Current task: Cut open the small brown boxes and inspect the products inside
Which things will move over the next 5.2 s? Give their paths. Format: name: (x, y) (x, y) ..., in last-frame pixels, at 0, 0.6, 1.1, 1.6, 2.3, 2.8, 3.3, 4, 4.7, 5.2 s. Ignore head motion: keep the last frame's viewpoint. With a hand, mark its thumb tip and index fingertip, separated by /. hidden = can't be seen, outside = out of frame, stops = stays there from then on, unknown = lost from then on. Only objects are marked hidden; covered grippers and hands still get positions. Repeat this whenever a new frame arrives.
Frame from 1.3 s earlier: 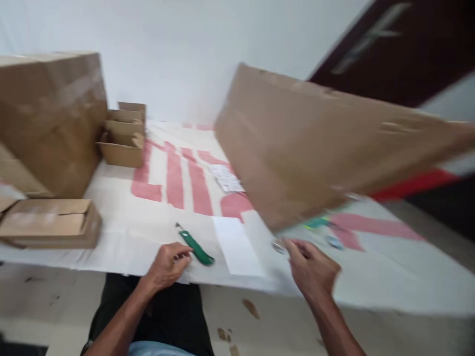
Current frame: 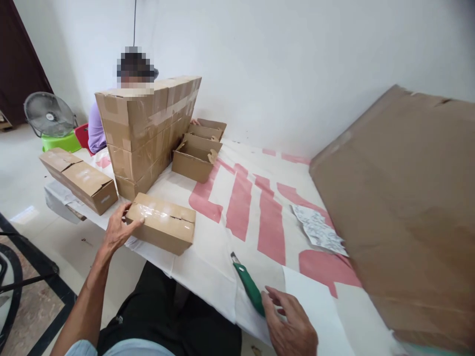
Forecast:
small brown cardboard box: (162, 222) (200, 240) (205, 242) (207, 241) (209, 242) (200, 242) (186, 241) (182, 244) (186, 245) (187, 238)
green utility knife: (249, 285) (249, 285) (249, 285) (249, 285) (249, 285) (249, 285) (250, 284) (199, 240) (174, 220) (217, 223)
left hand: (141, 218)/(134, 204) (173, 256)/(167, 214) (185, 263)/(177, 221) (188, 263)/(179, 226) (194, 268)/(186, 228) (173, 260)/(174, 222) (165, 244)/(159, 226) (165, 246)/(160, 227) (165, 248)/(161, 229) (164, 243)/(161, 222)
right hand: (263, 295)/(263, 292) (231, 263)/(230, 249) (241, 265)/(235, 254) (243, 264)/(236, 255) (246, 266)/(239, 260) (236, 267)/(234, 257) (251, 292)/(254, 288) (203, 241)/(200, 242) (175, 220)/(185, 226) (213, 225)/(229, 229)

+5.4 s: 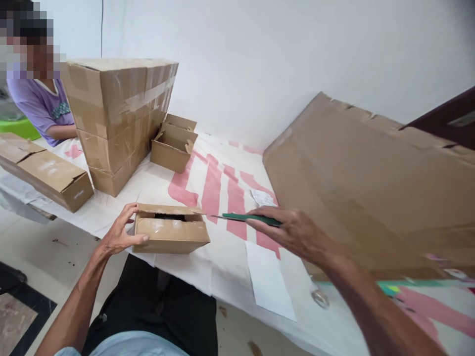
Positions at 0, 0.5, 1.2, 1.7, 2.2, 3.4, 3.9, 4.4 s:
small brown cardboard box: (169, 229) (173, 223) (173, 229) (176, 228) (174, 234) (179, 234) (183, 233) (190, 231)
green utility knife: (249, 218) (223, 251) (230, 264) stops
green canister with blue and white label: hidden (209, 226) (209, 226) (209, 226) hidden (174, 240) (183, 239) (195, 243)
left hand: (147, 237)/(146, 210) (148, 232)/(143, 194) (152, 248)/(146, 195) (150, 248)/(144, 197) (152, 262)/(144, 203) (153, 258)/(144, 200) (160, 252)/(158, 199) (163, 251)/(161, 198)
right hand: (241, 222)/(241, 223) (214, 238)/(210, 227) (192, 241)/(195, 232) (218, 218)/(208, 210) unknown

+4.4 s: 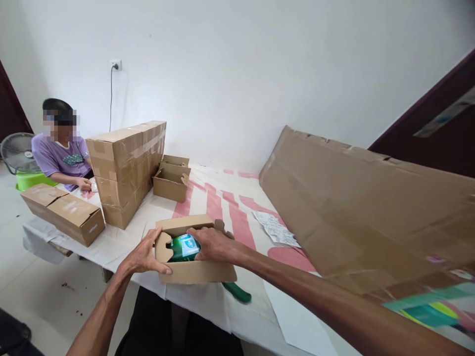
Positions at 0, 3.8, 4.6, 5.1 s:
green canister with blue and white label: (185, 247) (182, 188) (176, 190) (180, 182)
left hand: (172, 275)/(167, 225) (182, 206)/(175, 187) (175, 205)/(168, 190) (179, 197)/(172, 184)
right hand: (199, 256)/(191, 242) (194, 186)/(186, 177) (237, 291)/(235, 278) unknown

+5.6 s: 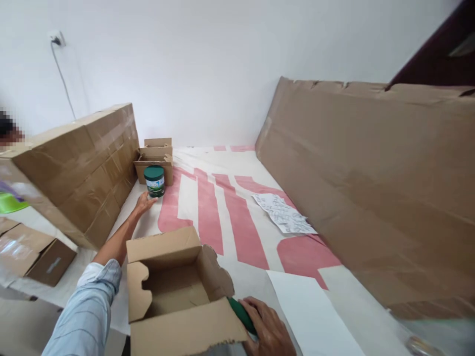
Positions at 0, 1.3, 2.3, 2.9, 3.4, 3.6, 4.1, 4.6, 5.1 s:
small brown cardboard box: (178, 292) (147, 213) (149, 191) stops
small brown cardboard box: (36, 255) (36, 255) (36, 255) (62, 258) (116, 277) (164, 288) (177, 286) (186, 289) (189, 294)
green utility knife: (242, 314) (265, 332) (228, 303) (231, 309) (230, 306) (229, 303) (237, 320) (234, 348) outside
small white sticker label: hidden hidden hidden hidden hidden hidden hidden (133, 298) (143, 299)
left hand: (157, 192)/(155, 189) (134, 231)/(126, 223) (159, 214)/(155, 207) (46, 298)/(75, 246) (105, 309)/(122, 259) (167, 337)/(166, 269) (134, 346)/(128, 267) (148, 347)/(135, 276) (162, 350)/(145, 282)
right hand: (241, 316)/(238, 303) (168, 246)/(167, 226) (231, 311)/(231, 297) (233, 318)/(233, 304) (233, 314)/(233, 302) (234, 313)/(233, 300) (233, 319)/(226, 300) (230, 321)/(224, 315) (218, 327)/(212, 310)

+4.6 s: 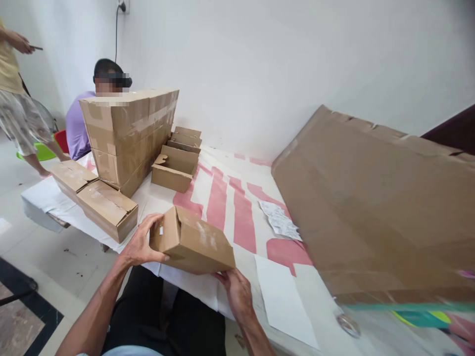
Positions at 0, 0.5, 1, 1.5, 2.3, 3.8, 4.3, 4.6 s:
small brown cardboard box: (193, 242) (196, 243) (186, 245) (187, 248) (195, 248) (173, 229) stops
small white sticker label: (161, 230) (169, 231) (177, 232) hidden hidden (275, 252) (270, 251) (269, 252)
left hand: (169, 260)/(165, 217) (179, 263)/(174, 222) (190, 266)/(185, 220) (193, 266)/(189, 224) (196, 266)/(192, 225) (156, 238)/(147, 203) stops
right hand: (225, 264)/(218, 264) (230, 248)/(224, 242) (182, 234)/(183, 236) (184, 237)/(182, 237) (186, 231)/(183, 234) (272, 256)/(263, 256) (269, 255)/(261, 259) (266, 259)/(256, 257)

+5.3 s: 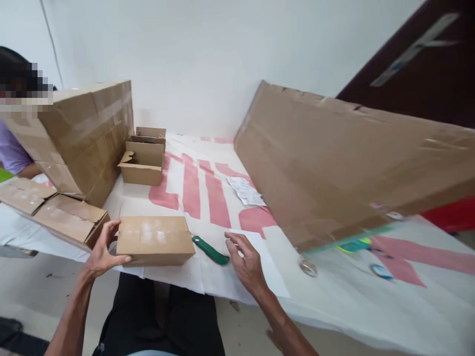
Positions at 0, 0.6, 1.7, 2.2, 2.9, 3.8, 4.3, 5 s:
green utility knife: (211, 251) (211, 251) (210, 230) (151, 227) (161, 224) (200, 243) hidden hidden
left hand: (132, 255)/(121, 222) (127, 255)/(118, 233) (128, 254)/(128, 228) (129, 256)/(128, 230) (127, 252)/(127, 228) (113, 229)/(120, 214) (132, 267)/(123, 215) (136, 252)/(122, 215)
right hand: (228, 241)/(222, 235) (192, 256)/(188, 242) (213, 234)/(213, 237) (156, 226)/(158, 230) (164, 223)/(172, 226) (190, 241)/(186, 229) (179, 245)/(182, 231) (190, 234)/(186, 240)

